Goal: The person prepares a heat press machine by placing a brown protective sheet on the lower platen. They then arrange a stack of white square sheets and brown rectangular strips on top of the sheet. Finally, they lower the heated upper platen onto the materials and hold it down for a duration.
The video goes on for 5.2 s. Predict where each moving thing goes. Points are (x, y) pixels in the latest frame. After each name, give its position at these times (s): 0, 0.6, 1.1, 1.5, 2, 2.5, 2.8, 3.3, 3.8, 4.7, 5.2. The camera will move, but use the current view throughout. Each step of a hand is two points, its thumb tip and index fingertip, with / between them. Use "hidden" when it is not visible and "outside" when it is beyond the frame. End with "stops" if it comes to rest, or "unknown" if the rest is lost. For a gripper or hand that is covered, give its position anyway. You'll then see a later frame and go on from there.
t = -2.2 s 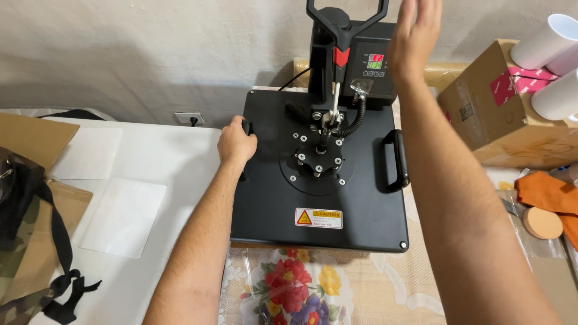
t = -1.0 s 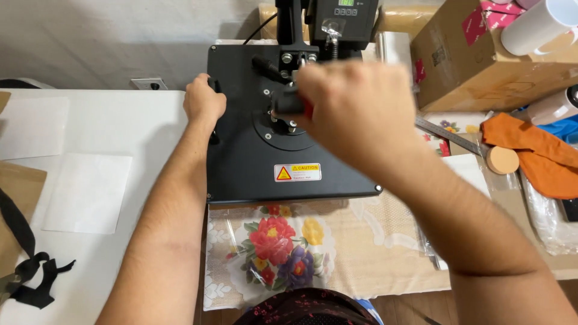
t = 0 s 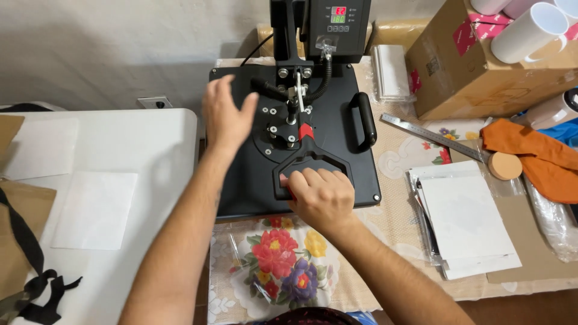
left hand: (252, 96)/(231, 76) (364, 162)/(348, 174) (357, 146)/(343, 146) (336, 146)/(310, 151) (329, 149)/(313, 158) (341, 148)/(311, 151) (340, 144)/(310, 148) (342, 142)/(312, 155) (335, 149)/(312, 168) stops
right hand: (292, 179)/(301, 191) (305, 187)/(306, 195) (298, 204)/(311, 205) (294, 209)/(309, 205) (284, 208)/(307, 199) (276, 203)/(307, 198) (277, 199)/(307, 196) (284, 205)/(307, 196) (292, 215)/(311, 202) stops

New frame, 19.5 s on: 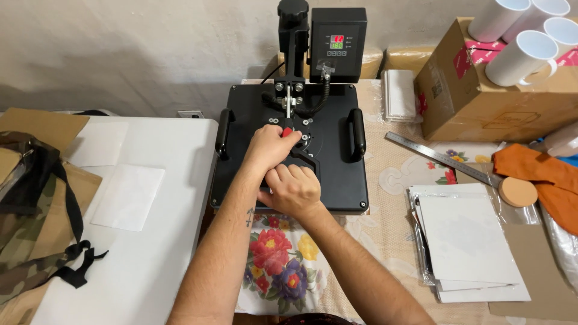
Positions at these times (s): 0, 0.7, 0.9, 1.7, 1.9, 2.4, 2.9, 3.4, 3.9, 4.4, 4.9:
left hand: (300, 137)/(287, 153) (298, 135)/(286, 151) (300, 130)/(286, 145) (295, 135)/(282, 150) (294, 134)/(283, 150) (294, 134)/(283, 151) (294, 134)/(284, 150) (297, 133)/(285, 146) (300, 134)/(284, 139) (296, 132)/(285, 142) (295, 133)/(284, 147)
right hand: (253, 189)/(276, 182) (254, 187)/(276, 180) (251, 185)/(274, 175) (249, 183)/(273, 177) (249, 183)/(273, 178) (249, 183)/(272, 178) (248, 184)/(272, 177) (248, 181)/(273, 177) (246, 181)/(274, 177) (250, 179)/(277, 180) (256, 177)/(276, 181)

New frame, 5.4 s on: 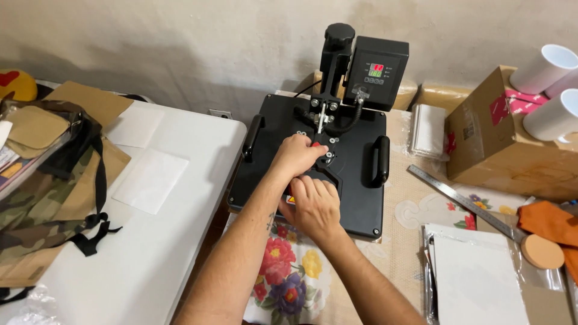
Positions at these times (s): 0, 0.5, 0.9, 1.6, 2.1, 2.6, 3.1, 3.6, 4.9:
left hand: (325, 151)/(313, 163) (323, 153)/(316, 162) (328, 144)/(315, 153) (310, 162)/(307, 172) (306, 154)/(308, 173) (307, 156)/(309, 170) (307, 155)/(309, 170) (308, 156)/(309, 171) (307, 166)/(309, 170)
right hand: (279, 196)/(295, 187) (290, 159)/(323, 138) (296, 154)/(333, 136) (300, 150)/(328, 143) (299, 151)/(321, 147) (302, 152)/(318, 152) stops

